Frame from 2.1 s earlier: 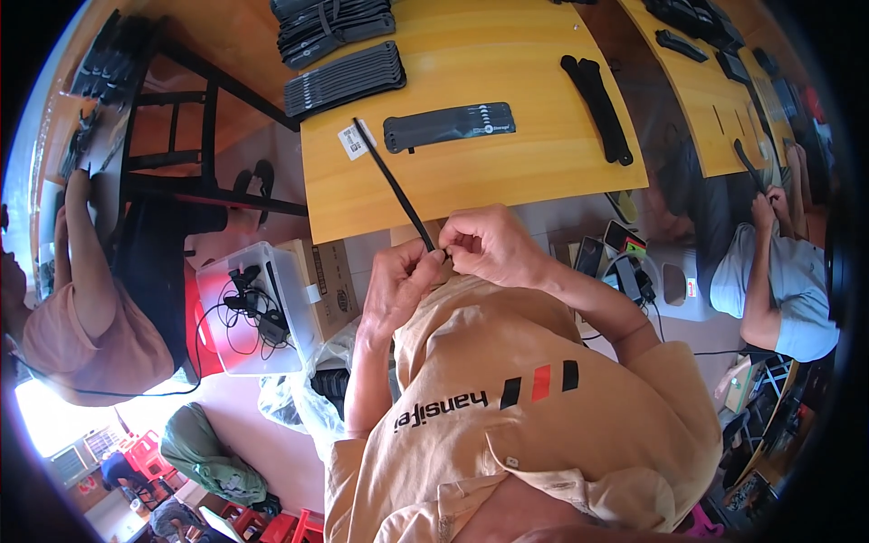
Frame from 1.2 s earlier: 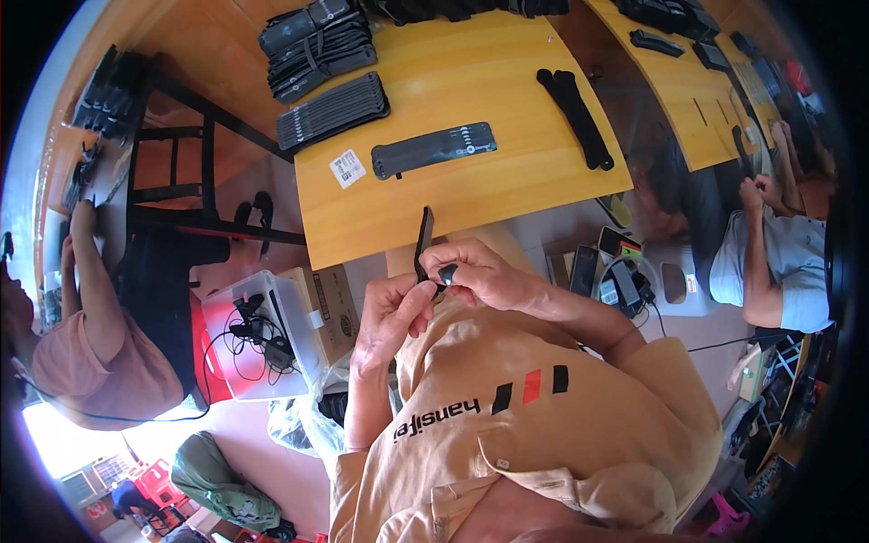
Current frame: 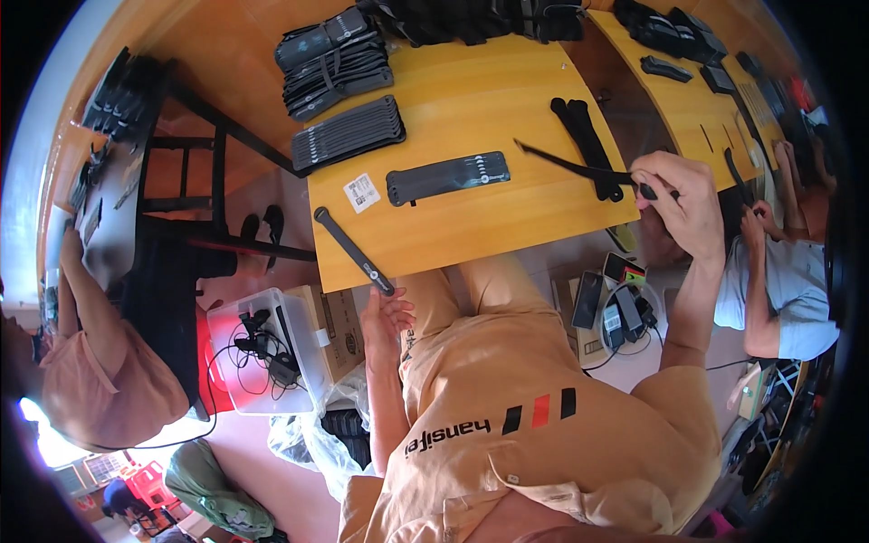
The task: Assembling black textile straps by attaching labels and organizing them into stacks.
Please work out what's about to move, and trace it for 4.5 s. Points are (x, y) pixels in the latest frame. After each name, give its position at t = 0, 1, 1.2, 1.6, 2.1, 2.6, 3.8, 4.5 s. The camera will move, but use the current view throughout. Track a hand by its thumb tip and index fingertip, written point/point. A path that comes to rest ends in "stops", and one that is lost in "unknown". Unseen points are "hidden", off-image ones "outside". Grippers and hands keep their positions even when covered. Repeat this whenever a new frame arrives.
thin stack of black hook-and-loop straps: (354, 251) (346, 235) stops
black strap with white logo: (581, 170) (460, 235) (447, 209) (449, 196) stops
left hand: (371, 288)/(396, 294) (408, 254)/(409, 258) (397, 221)/(396, 222) (393, 209)/(390, 213) stops
right hand: (646, 175)/(643, 177) (523, 216)/(519, 212) (510, 197)/(509, 193) (511, 189)/(508, 180) stops

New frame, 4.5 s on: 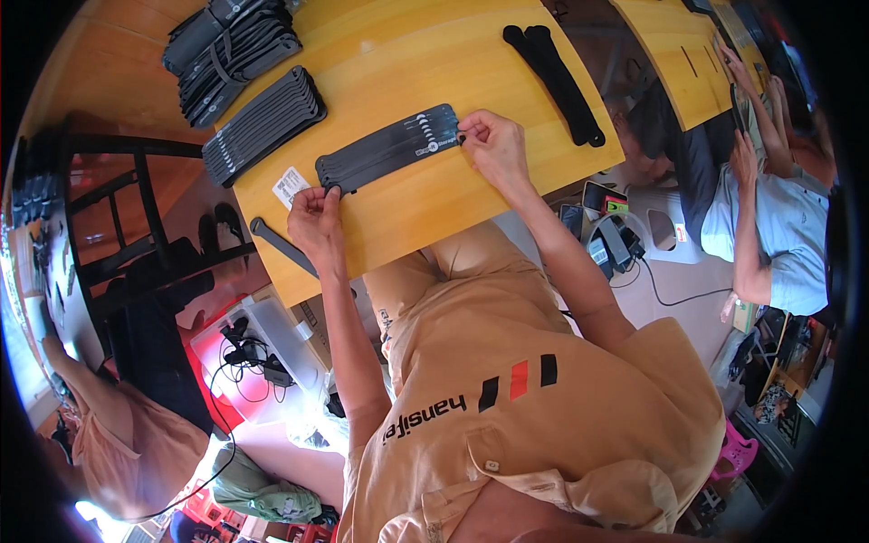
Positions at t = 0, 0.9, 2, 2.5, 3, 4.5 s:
thin stack of black hook-and-loop straps: (289, 251) (289, 251) (303, 253) (293, 285) (299, 277) (335, 271)
left hand: (333, 189)/(326, 194) (325, 191)/(296, 177) (322, 262)/(292, 262) (330, 282)/(328, 272) (368, 292)/(363, 273) (389, 316)/(400, 334)
right hand: (467, 137)/(463, 130) (459, 138)/(457, 118) (444, 194)/(430, 187) (380, 317)/(361, 311) (401, 300)/(384, 299) (403, 302)/(398, 301)

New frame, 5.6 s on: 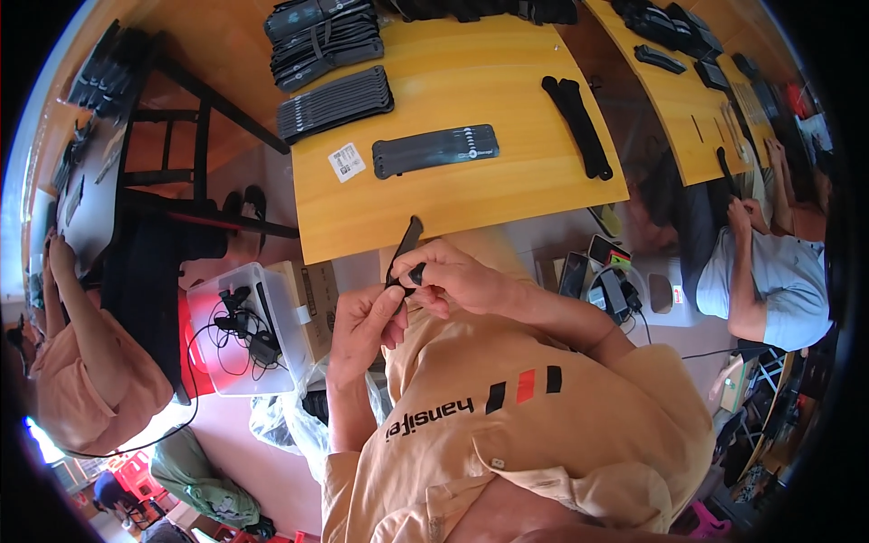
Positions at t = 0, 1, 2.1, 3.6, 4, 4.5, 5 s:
thin stack of black hook-and-loop straps: (402, 251) (334, 223) (338, 201) stops
black strap with white logo: hidden (535, 189) (451, 197) (439, 169) stops
left hand: (394, 285)/(402, 321) (337, 257)/(364, 268) (397, 217)/(398, 220) (381, 179)/(376, 182) stops
right hand: (414, 284)/(418, 294) (584, 200)/(591, 200) (517, 185)/(511, 179) (497, 164)/(499, 158) stops

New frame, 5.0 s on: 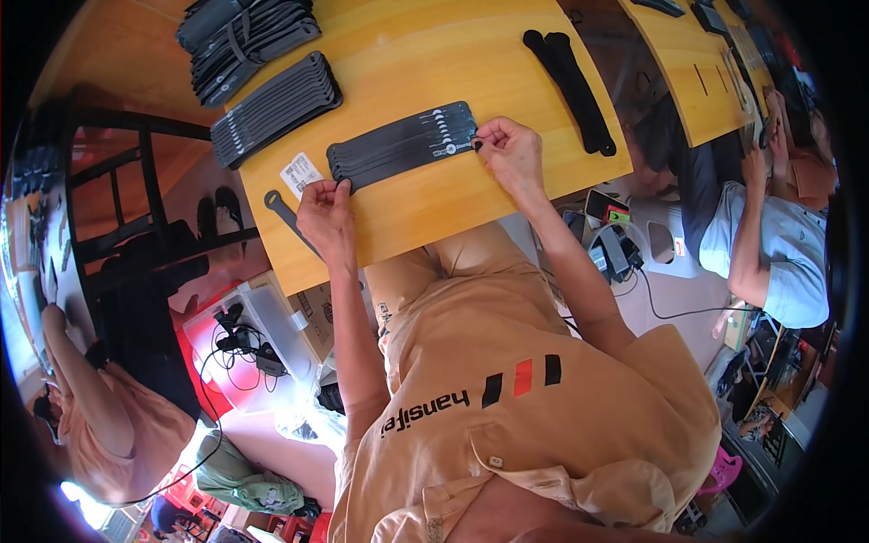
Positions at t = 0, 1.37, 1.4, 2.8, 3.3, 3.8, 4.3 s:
thin stack of black hook-and-loop straps: (293, 224) (293, 224) (293, 224) (317, 247) (307, 246) (316, 279) (306, 260)
left hand: (343, 181)/(337, 188) (309, 284)/(320, 279) (317, 284)/(329, 280) (377, 275)/(379, 263) (365, 272)/(373, 262) (373, 290)/(373, 293) (371, 295)/(379, 296)
right hand: (477, 140)/(478, 136) (386, 274)/(370, 256) (379, 279)/(361, 264) (423, 284)/(411, 285) (409, 287)/(405, 285) (389, 286)/(383, 282) (386, 293)/(387, 294)

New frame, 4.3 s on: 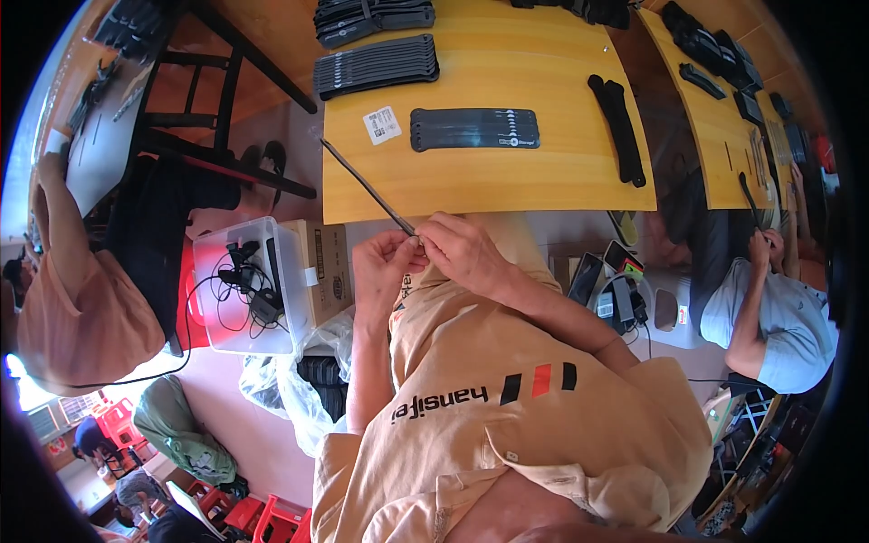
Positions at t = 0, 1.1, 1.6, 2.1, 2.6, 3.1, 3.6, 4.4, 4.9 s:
thin stack of black hook-and-loop straps: (367, 186) (382, 184) (417, 197) (397, 218) (396, 257) (423, 213) (217, 291) (356, 171) (353, 163)
black strap with white logo: hidden hidden hidden hidden hidden hidden (599, 197) (545, 212) (529, 233)
left hand: (413, 239)/(418, 245) (415, 229)/(409, 242) (398, 230)/(396, 251) (401, 247)/(390, 270) (387, 252)/(392, 275) (403, 236)/(404, 268) (196, 287)/(205, 317) (364, 223)/(387, 222) (455, 220)/(455, 198)
right hand: (429, 239)/(431, 239) (428, 229)/(424, 227) (417, 238)/(416, 237) (416, 264)/(415, 272) (429, 239)/(436, 256) (417, 242)/(420, 248) (615, 173)/(610, 187) (588, 210)/(578, 204) (564, 239)/(543, 234)

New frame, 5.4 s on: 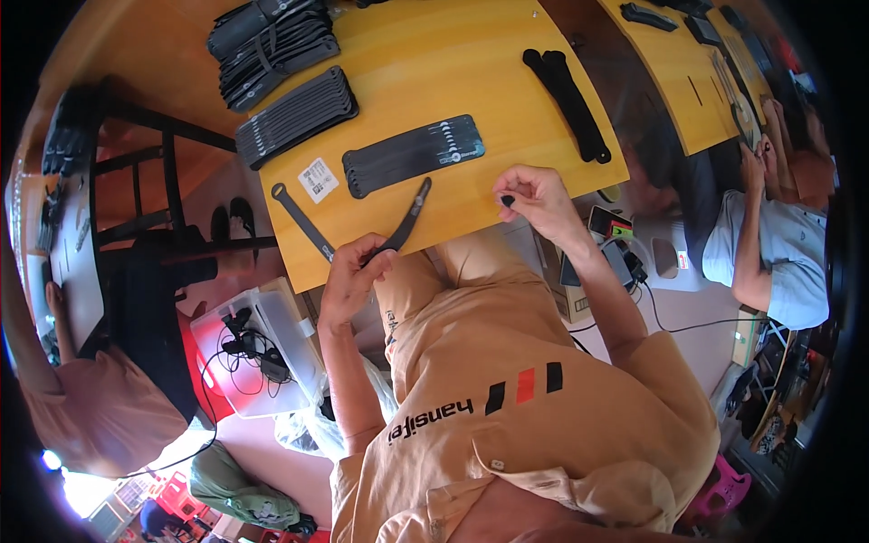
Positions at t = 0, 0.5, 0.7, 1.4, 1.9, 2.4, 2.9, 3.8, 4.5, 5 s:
black strap with white logo: (406, 227) (440, 228) (443, 226) (421, 179) (420, 180) (420, 177) stops
left hand: (397, 255)/(398, 255) (402, 253)/(400, 246) (408, 251)/(405, 246) (356, 200)/(355, 198) (355, 199)/(353, 198) (356, 195)/(353, 197) (355, 195)/(350, 199) (357, 192)/(353, 198) (348, 191)/(341, 195) (435, 171)/(398, 132)
right hand: (501, 198)/(496, 193) (514, 215)/(481, 196) (501, 199)/(489, 195) (488, 161)/(486, 156) (491, 161)/(486, 154) (491, 162)/(487, 153) (489, 162)/(487, 155) (488, 158)/(488, 152) (490, 158)/(486, 153) (429, 143)/(435, 104)

